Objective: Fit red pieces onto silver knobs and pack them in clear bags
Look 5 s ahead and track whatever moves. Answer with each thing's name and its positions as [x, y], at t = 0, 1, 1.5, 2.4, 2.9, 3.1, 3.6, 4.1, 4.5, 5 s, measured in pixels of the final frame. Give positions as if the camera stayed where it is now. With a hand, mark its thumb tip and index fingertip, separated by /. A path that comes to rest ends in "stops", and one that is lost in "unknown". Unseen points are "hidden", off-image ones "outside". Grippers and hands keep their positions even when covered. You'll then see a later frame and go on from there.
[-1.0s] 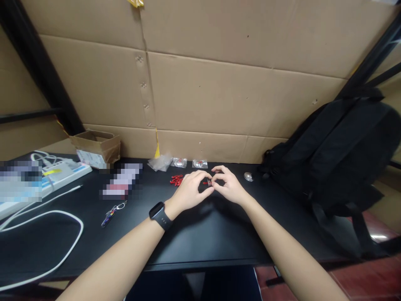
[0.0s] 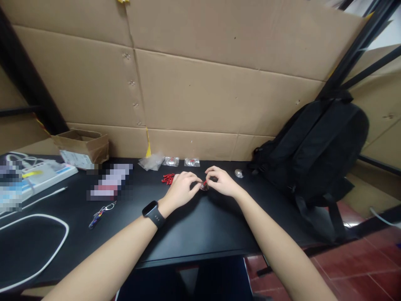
silver knob: [204, 186] [211, 182] stops
silver knob: [239, 173] [239, 172] [240, 173] [200, 175] [198, 176] [198, 176] [197, 175] [197, 178] [200, 180] [199, 181]
small red piece: [205, 184] [214, 179] [214, 179] hidden hidden hidden hidden hidden hidden hidden
small red piece: hidden hidden [186, 178] [198, 175] [198, 176] [197, 177] [197, 177] [198, 179] stops
left hand: [201, 183]/[203, 184] [178, 189]/[174, 191] [185, 181]/[187, 179] [197, 177]/[200, 176] [199, 178]/[200, 177] [198, 178]/[200, 178] [197, 177]/[198, 179] [197, 178]/[199, 179] [198, 179]/[199, 182] [199, 181]/[200, 183]
right hand: [208, 182]/[207, 184] [237, 175]/[234, 168] [239, 176]/[235, 170] [205, 181]/[204, 166] [202, 183]/[202, 169] [203, 182]/[202, 168] [200, 185]/[200, 170] [198, 187]/[199, 182] [203, 181]/[199, 187] [202, 182]/[199, 186]

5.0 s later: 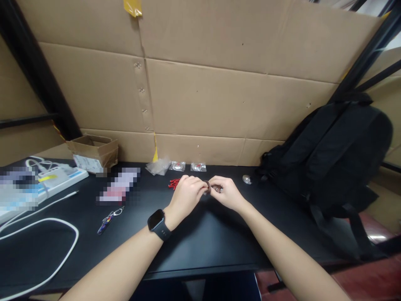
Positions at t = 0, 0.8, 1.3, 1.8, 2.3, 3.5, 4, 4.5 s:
silver knob: [217, 189] [217, 189] [217, 189] [217, 189] [217, 189] [223, 188] [218, 171] [212, 184]
silver knob: [207, 187] [203, 189] [204, 194] [207, 195] [205, 194] [206, 187] [204, 187] [201, 173]
small red piece: hidden hidden hidden hidden hidden hidden [221, 171] [216, 184]
small red piece: [207, 187] [207, 187] [208, 191] [210, 193] hidden [203, 185] [202, 185] [195, 172]
left hand: [207, 187]/[207, 190] [207, 189]/[210, 187] [209, 195]/[208, 196] [203, 179]/[202, 191] [207, 195]/[209, 194] [204, 184]/[202, 188] [202, 183]/[202, 183] [196, 173]/[197, 173]
right hand: [210, 189]/[206, 192] [213, 188]/[210, 190] [213, 189]/[212, 192] [213, 190]/[212, 192] [211, 191]/[210, 193] [226, 186]/[225, 190] [220, 176]/[219, 178] [217, 183]/[216, 186]

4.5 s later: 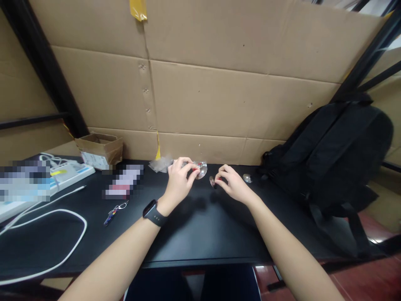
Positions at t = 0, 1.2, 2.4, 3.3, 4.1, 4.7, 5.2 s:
silver knob: [212, 181] [206, 179] [219, 176] [230, 167] [225, 188] [220, 187] [218, 186]
silver knob: [202, 171] [204, 179] [215, 175] [227, 167] [221, 188] [216, 188] [214, 187]
small red piece: [216, 181] hidden [222, 176] [234, 166] hidden hidden hidden
small red piece: [196, 170] [201, 178] [211, 174] [223, 167] hidden hidden hidden
clear plastic bag: hidden hidden [163, 164] [204, 177] [207, 181] stops
left hand: [197, 170]/[198, 170] [205, 177]/[205, 177] [156, 163]/[155, 162] [205, 187]/[208, 188] [211, 201]/[219, 195] [210, 201]/[217, 190] [209, 201]/[216, 196]
right hand: [217, 180]/[217, 183] [209, 180]/[208, 177] [214, 180]/[213, 167] [226, 173]/[228, 163] [225, 194]/[222, 190] [216, 193]/[218, 190] [215, 191]/[218, 187]

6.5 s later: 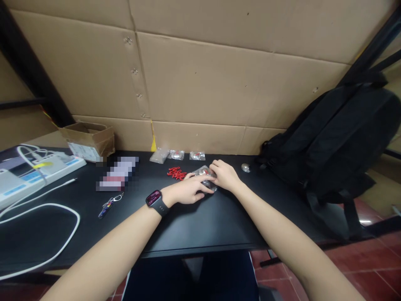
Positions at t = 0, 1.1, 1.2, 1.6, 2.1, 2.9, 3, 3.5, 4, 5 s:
clear plastic bag: [205, 175] [209, 177] [208, 176] [207, 176] [206, 175] [206, 173] [205, 173] [208, 174] [206, 173] [203, 163]
left hand: [203, 195]/[216, 196] [200, 183]/[207, 174] [202, 185]/[206, 176] [203, 187]/[207, 173] [203, 184]/[206, 173] [201, 175]/[204, 165] [201, 180]/[205, 165] [199, 175]/[202, 169] [201, 178]/[203, 175] [203, 166]/[201, 168]
right hand: [209, 176]/[212, 175] [214, 182]/[212, 178] [214, 180]/[213, 179] [213, 175]/[215, 177] [213, 173]/[214, 174] [210, 177]/[209, 170] [209, 178]/[209, 171] [213, 174]/[214, 168] [213, 180]/[207, 171] [206, 169]/[205, 166]

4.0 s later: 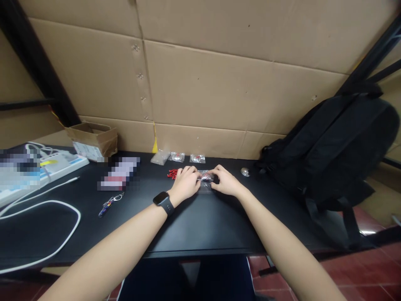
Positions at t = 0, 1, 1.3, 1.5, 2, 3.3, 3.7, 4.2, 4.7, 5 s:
clear plastic bag: [206, 176] [204, 167] [207, 165] [212, 161] [211, 159] [215, 159] stops
clear plastic bag: [206, 187] [206, 187] [206, 187] [202, 183] [202, 178] [208, 174] stops
silver knob: [245, 172] [245, 172] [245, 172] [245, 172] [245, 172] [246, 171] [223, 164] [209, 173] stops
small red piece: hidden hidden hidden hidden hidden [189, 166] [203, 174] stops
left hand: [201, 181]/[203, 178] [203, 170]/[201, 171] [201, 173]/[200, 178] [204, 182]/[203, 185] [207, 189]/[210, 182] [187, 165]/[188, 167] [204, 174]/[202, 174] [207, 174]/[207, 175] [208, 175]/[206, 176] [206, 174]/[208, 173]
right hand: [213, 183]/[207, 175] [207, 173]/[206, 169] [210, 168]/[212, 168] [213, 163]/[218, 166] [215, 160]/[219, 159] [247, 175]/[245, 168] [226, 172]/[225, 159] [211, 182]/[208, 166] [209, 183]/[207, 167] [207, 180]/[208, 166]

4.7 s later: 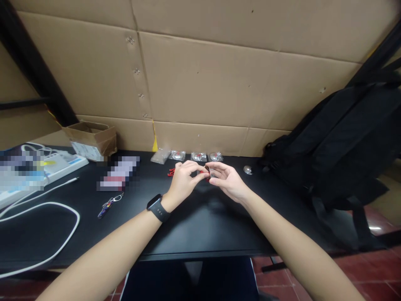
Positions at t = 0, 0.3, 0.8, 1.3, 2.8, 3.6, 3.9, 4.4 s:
silver knob: [207, 172] [208, 171] [206, 172] [206, 172] [211, 202] stops
small red piece: [206, 173] [206, 173] [205, 173] [205, 174] [213, 198] stops
silver knob: [247, 170] [247, 170] [247, 170] [247, 170] [247, 170] [250, 171] [249, 163] [211, 173]
small red piece: hidden hidden hidden hidden hidden [185, 179] [190, 173] [205, 172]
left hand: [208, 174]/[207, 175] [207, 173]/[209, 171] [207, 172]/[207, 171] [207, 171]/[207, 170] [216, 201]/[214, 199] [188, 181]/[187, 184] [192, 171]/[192, 174] [206, 173]/[206, 173]
right hand: [210, 183]/[208, 166] [208, 180]/[208, 165] [205, 182]/[207, 167] [214, 170]/[208, 168] [243, 170]/[242, 162] [249, 173]/[247, 167] [247, 168]/[245, 160] [215, 183]/[214, 163]

